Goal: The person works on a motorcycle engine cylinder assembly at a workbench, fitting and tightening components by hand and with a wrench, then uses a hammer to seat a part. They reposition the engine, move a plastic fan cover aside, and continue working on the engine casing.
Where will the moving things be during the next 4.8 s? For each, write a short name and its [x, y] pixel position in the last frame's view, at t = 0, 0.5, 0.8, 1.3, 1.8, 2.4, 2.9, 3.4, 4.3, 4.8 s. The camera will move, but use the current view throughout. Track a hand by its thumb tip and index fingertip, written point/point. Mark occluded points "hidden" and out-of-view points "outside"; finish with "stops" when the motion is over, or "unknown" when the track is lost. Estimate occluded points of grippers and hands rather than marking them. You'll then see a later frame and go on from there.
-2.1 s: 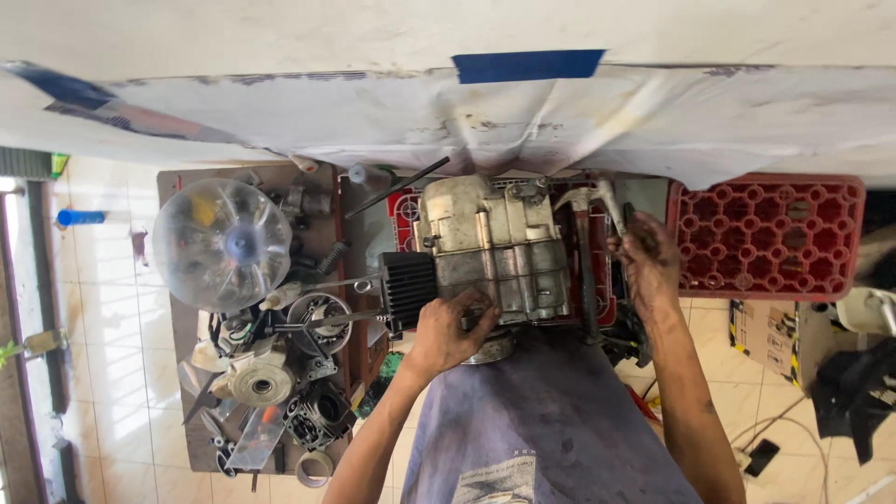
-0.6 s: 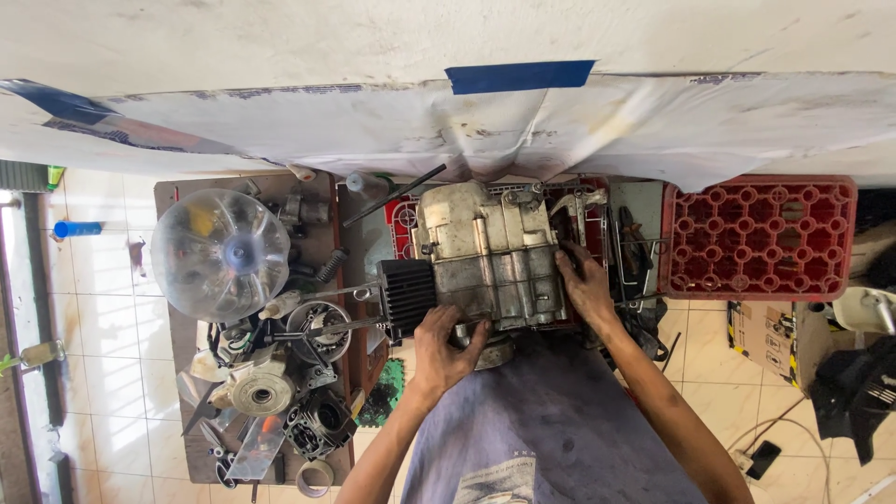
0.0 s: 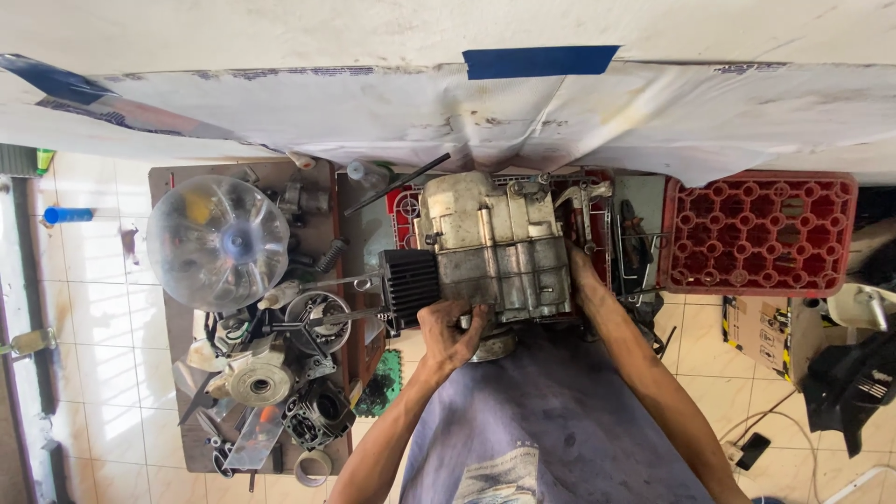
left hand: [481, 306]/[467, 321] [480, 301]/[471, 320] [480, 306]/[469, 322] [481, 308]/[471, 323] [480, 308]/[468, 324] [468, 313]/[458, 324] [477, 314]/[459, 332] [474, 316]/[460, 332] [470, 312]/[453, 329] [467, 311]/[447, 328]
right hand: [564, 237]/[545, 240] [566, 245]/[552, 251] [579, 211]/[575, 204] [568, 204]/[566, 201] [564, 225]/[557, 217] [560, 251]/[550, 250] [568, 256]/[566, 249] [566, 248]/[566, 244] [557, 242]/[543, 249] [556, 243]/[544, 246]

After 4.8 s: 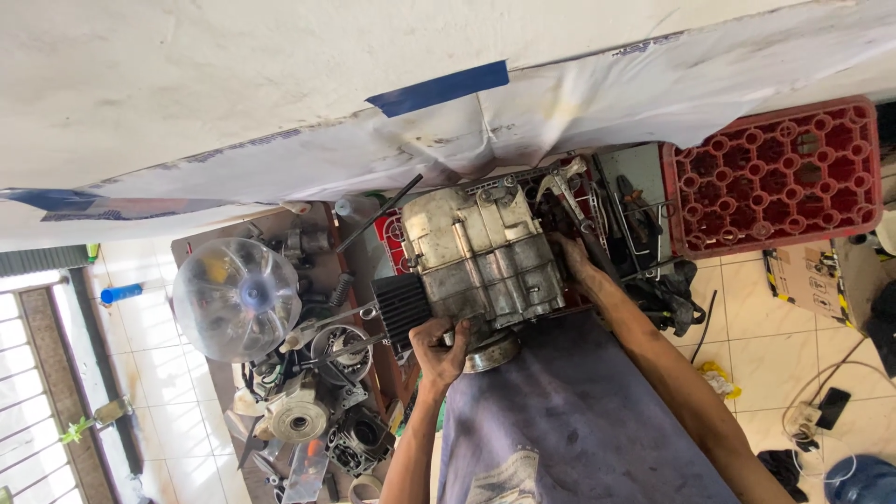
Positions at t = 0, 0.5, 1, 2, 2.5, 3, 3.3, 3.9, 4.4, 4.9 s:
motorcycle engine with black finned cylinder: [476, 269] [473, 270] [468, 270] [455, 269] [458, 268] [466, 263] [461, 268] [458, 271] [520, 290] [750, 315]
left hand: [463, 319]/[448, 339] [464, 316]/[454, 334] [464, 316]/[457, 333] [467, 314]/[469, 325] [468, 315]/[463, 335] [470, 309]/[467, 331] [467, 307]/[462, 324] [443, 314]/[446, 324] [496, 318]/[487, 336] [767, 339]/[752, 346]
right hand: [551, 231]/[543, 237] [554, 232]/[566, 227] [553, 217]/[557, 217] [538, 179]/[537, 171] [562, 219]/[562, 214] [575, 216]/[563, 231] [575, 215]/[568, 225] [590, 224]/[585, 218] [650, 285]/[628, 281] [772, 362]/[748, 352]

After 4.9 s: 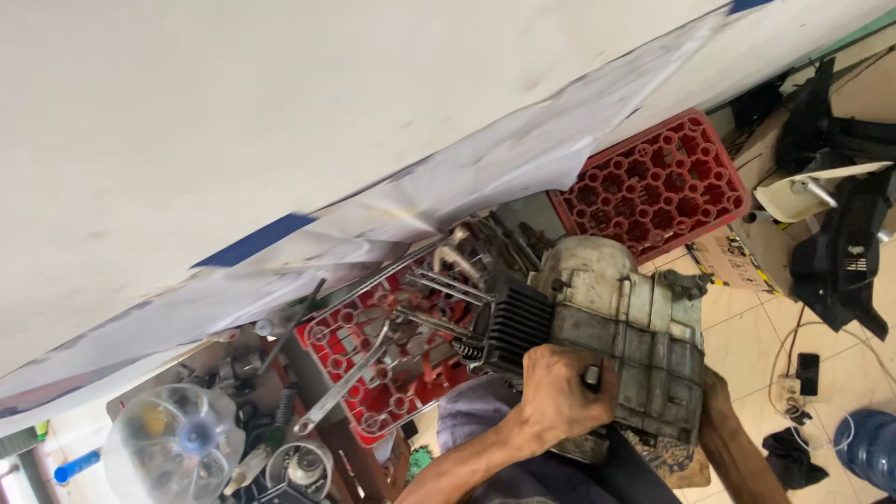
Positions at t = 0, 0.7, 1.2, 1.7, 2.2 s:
motorcycle engine with black finned cylinder: [605, 343] [688, 253] [643, 212] [636, 222] [670, 190]
left hand: [609, 368]/[601, 376] [696, 241]/[688, 250] [655, 215]/[654, 226] [668, 223]/[660, 230] [695, 215]/[681, 206]
right hand: [688, 366]/[668, 361] [750, 241]/[745, 254] [697, 181]/[691, 189] [679, 193]/[691, 171] [698, 204]/[703, 195]

